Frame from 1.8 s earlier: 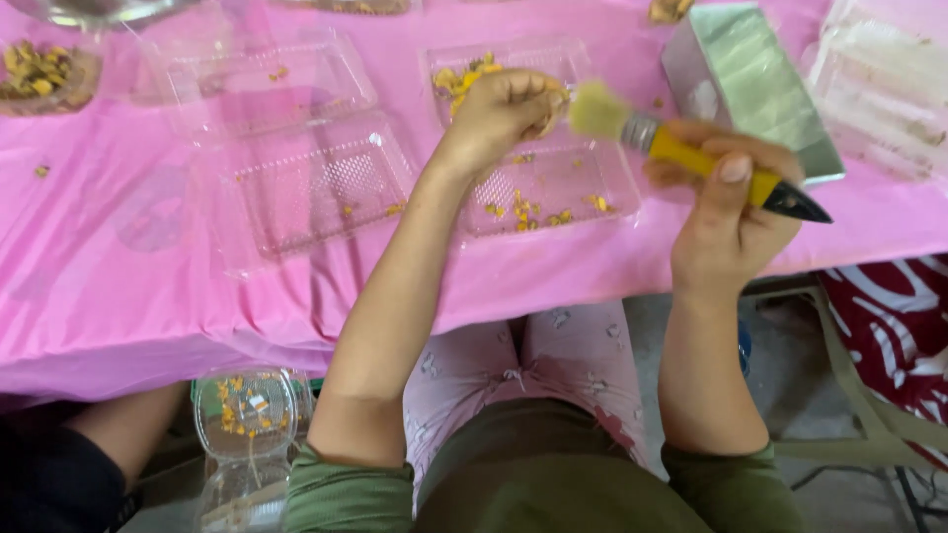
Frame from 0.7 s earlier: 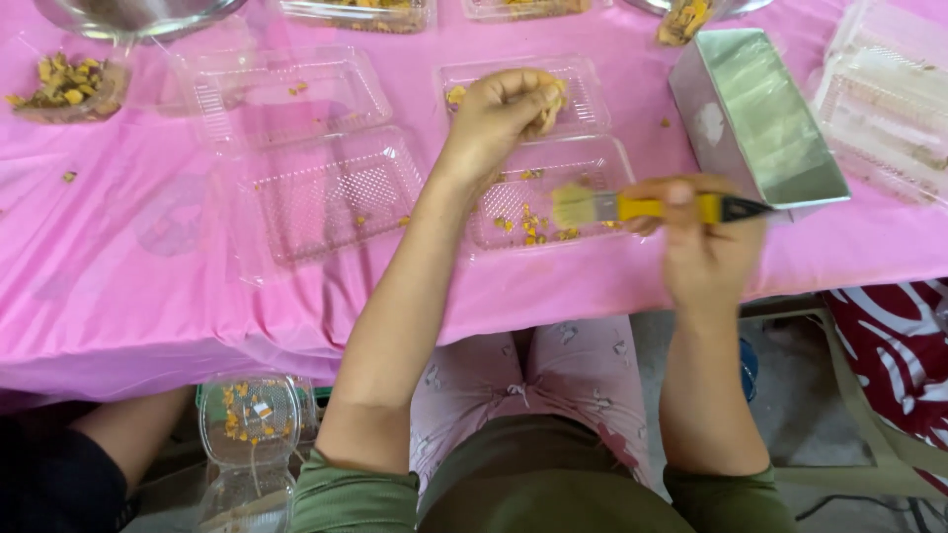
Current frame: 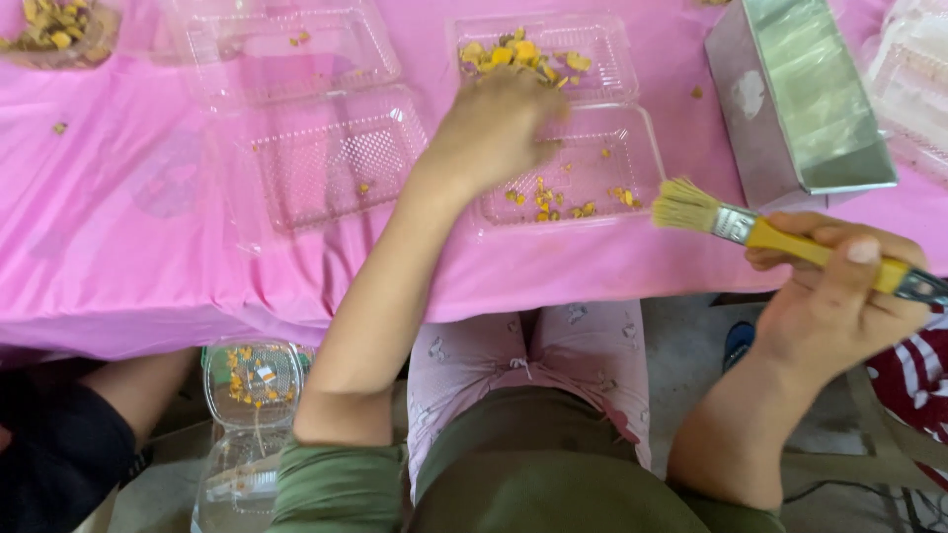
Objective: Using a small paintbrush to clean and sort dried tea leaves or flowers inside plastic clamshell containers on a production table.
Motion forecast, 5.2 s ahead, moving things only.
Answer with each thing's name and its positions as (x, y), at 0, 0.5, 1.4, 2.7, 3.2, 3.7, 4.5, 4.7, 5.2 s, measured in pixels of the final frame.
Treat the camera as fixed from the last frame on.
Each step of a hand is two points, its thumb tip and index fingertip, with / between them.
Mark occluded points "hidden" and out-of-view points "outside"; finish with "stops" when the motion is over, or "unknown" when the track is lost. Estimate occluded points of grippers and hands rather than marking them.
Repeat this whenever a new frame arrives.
yellow-handled paintbrush: (792, 244) (787, 255) (672, 190) (773, 196) (772, 204) stops
clear clamshell container with dried yellow pieces: (554, 118) (554, 118) (554, 118) (564, 113) (567, 126) (567, 129) (564, 137) (577, 145) (579, 146)
left hand: (551, 146)/(548, 132) (526, 193)/(530, 200) (552, 124)/(572, 101) (516, 132)/(503, 129) (489, 139)/(482, 137) (499, 136)/(487, 139) (474, 146)/(474, 143) (483, 141)/(488, 137) (486, 164)/(486, 154)
right hand: (861, 239)/(833, 233) (851, 243)/(814, 248) (702, 192)/(684, 186) (855, 189)/(808, 190) (850, 193)/(801, 196) stops

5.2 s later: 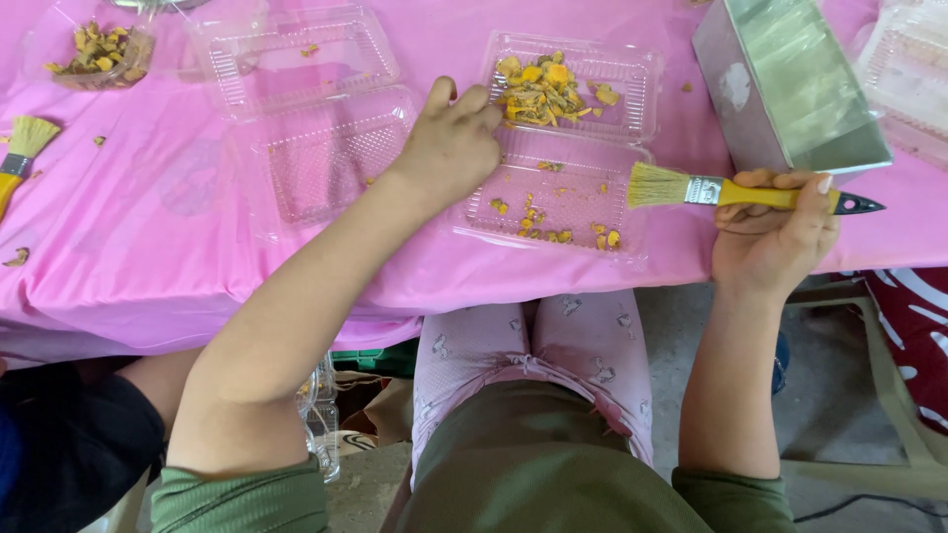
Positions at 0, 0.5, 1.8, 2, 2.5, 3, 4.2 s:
yellow-handled paintbrush: (751, 194) (749, 194) (708, 153) (641, 164) (729, 173) (737, 196) (727, 198)
clear clamshell container with dried yellow pieces: (566, 142) (572, 131) (568, 118) stops
left hand: (479, 162)/(478, 152) (486, 158)/(479, 153) (541, 122)/(538, 66) (530, 111)/(525, 57) (545, 39)/(559, 42) (511, 199)/(487, 196) (529, 183)/(514, 192)
right hand: (821, 178)/(776, 184) (820, 178)/(779, 188) (765, 159)/(746, 145) (664, 172)/(654, 150) (769, 166)/(746, 163) (788, 202)/(767, 199) (771, 202)/(757, 197)

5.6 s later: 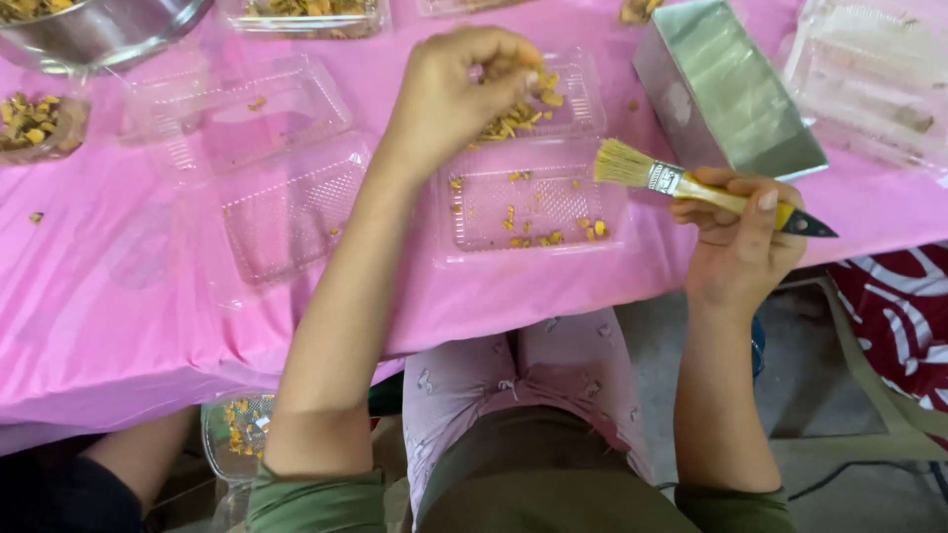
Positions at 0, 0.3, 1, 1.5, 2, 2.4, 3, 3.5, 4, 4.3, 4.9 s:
yellow-handled paintbrush: (708, 194) (696, 206) (706, 198) (708, 197) (704, 201) (708, 193) (707, 202) (647, 197) (624, 184) (682, 199) (706, 222)
tiny dried yellow-brown piece: hidden hidden hidden hidden hidden hidden hidden (547, 145) (480, 278) (480, 278) hidden
left hand: (533, 80)/(540, 71) (504, 132)/(503, 141) (489, 164)/(502, 161) (504, 183)/(513, 190) (518, 179)/(516, 182) (506, 191)/(494, 180) (502, 197)/(508, 195) (548, 155)/(514, 168) (528, 148)/(501, 157) (493, 96)/(470, 106) (461, 275)/(461, 296)
right hand: (767, 195)/(737, 190) (748, 201)/(722, 198) (764, 189)/(736, 192) (768, 186)/(735, 192) (763, 192)/(729, 192) (768, 191)/(735, 193) (767, 196)/(732, 197) (678, 193)/(660, 188) (652, 188)/(643, 173) (723, 197)/(712, 185) (762, 218)/(737, 217)

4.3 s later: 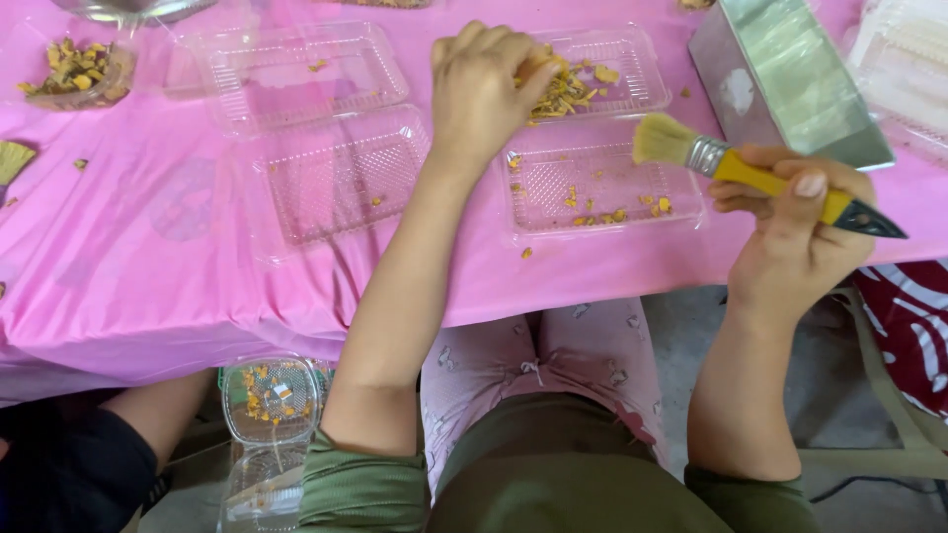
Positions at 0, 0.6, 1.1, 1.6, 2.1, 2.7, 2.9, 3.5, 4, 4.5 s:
yellow-handled paintbrush: (758, 178) (770, 208) (816, 233) (739, 208) (782, 175) (780, 177) (776, 179) (754, 173) (765, 171) (765, 175)
tiny dried yellow-brown piece: (526, 253) hidden hidden (703, 131) hidden hidden hidden hidden hidden hidden
left hand: (560, 65)/(536, 74) (509, 246)/(509, 267) (560, 239)/(561, 237) (701, 133)/(705, 132) (616, 171)/(615, 176) (673, 203)/(659, 203) (645, 178)/(635, 185) (626, 73)/(637, 72) (501, 74)/(541, 53) (502, 159)/(508, 159)
right hand: (810, 175)/(790, 166) (836, 205)/(803, 205) (902, 254)/(858, 237) (770, 208)/(726, 201) (853, 196)/(814, 177) (855, 197)/(809, 181) (851, 196)/(809, 183) (796, 222)/(782, 177) (822, 181)/(791, 174) (830, 181)/(793, 178)

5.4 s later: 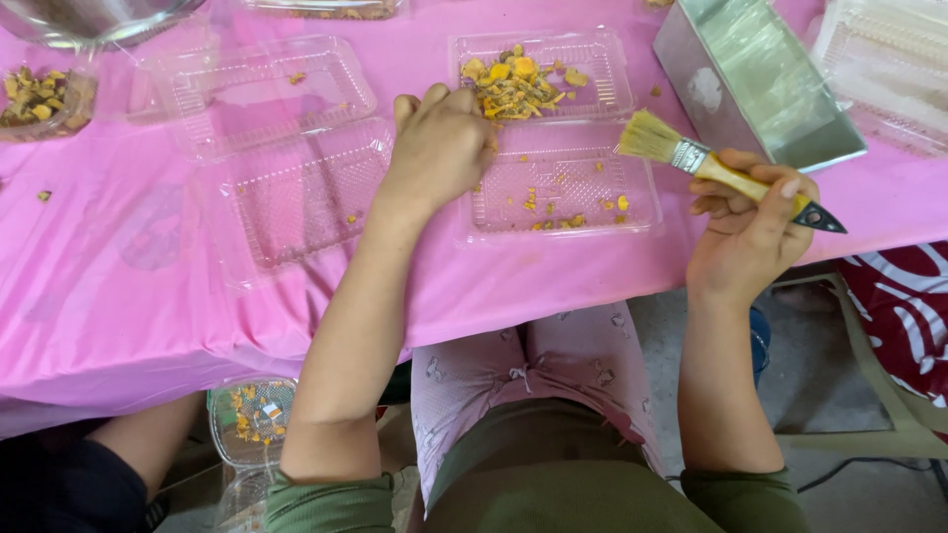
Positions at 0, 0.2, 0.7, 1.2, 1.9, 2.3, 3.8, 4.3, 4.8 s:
yellow-handled paintbrush: (727, 176) (681, 183) (664, 184) (711, 214) (739, 227) (748, 226) (695, 160) (661, 184) (667, 185)
clear clamshell container with dried yellow pieces: (552, 130) (552, 130) (552, 130) (552, 130) (552, 130) (558, 127) (561, 128) (541, 145) (538, 146)
left hand: (480, 146)/(477, 165) (530, 124)/(538, 118) (502, 72)/(497, 40) (447, 185)/(457, 185) (462, 170)/(465, 165) (459, 169)/(468, 165) (518, 141)/(509, 147) (477, 155)/(476, 160) (488, 100)/(488, 60)
right hand: (791, 182)/(756, 177) (750, 198)/(721, 184) (694, 189)/(689, 177) (764, 230)/(745, 209) (798, 239)/(774, 224) (805, 237)/(778, 220) (764, 152)/(724, 150) (713, 172)/(681, 174) (730, 166)/(690, 173)

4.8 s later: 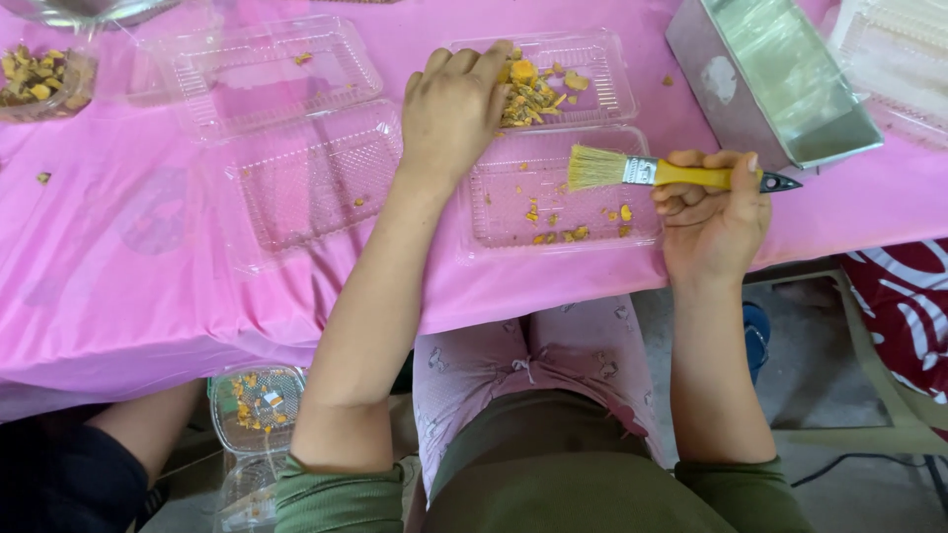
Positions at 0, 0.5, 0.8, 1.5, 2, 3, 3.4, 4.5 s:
yellow-handled paintbrush: (683, 175) (684, 174) (684, 175) (694, 165) (695, 164) (732, 184) (723, 203) (695, 191)
clear clamshell container with dried yellow pieces: (551, 135) (558, 135) (560, 126) (568, 124) stops
left hand: (501, 87)/(503, 45) (540, 110)/(523, 126) (553, 102)/(549, 96) (488, 154)/(491, 160) (502, 163)/(497, 163) (534, 47)/(538, 46) (547, 129)/(520, 143) (559, 127)/(574, 117)
right hand: (749, 156)/(707, 163) (755, 156)/(711, 162) (754, 159)/(712, 164) (769, 158)/(727, 157) (769, 157)/(724, 157) (780, 192)/(758, 181) (780, 206)/(752, 201) (734, 200)/(708, 196)

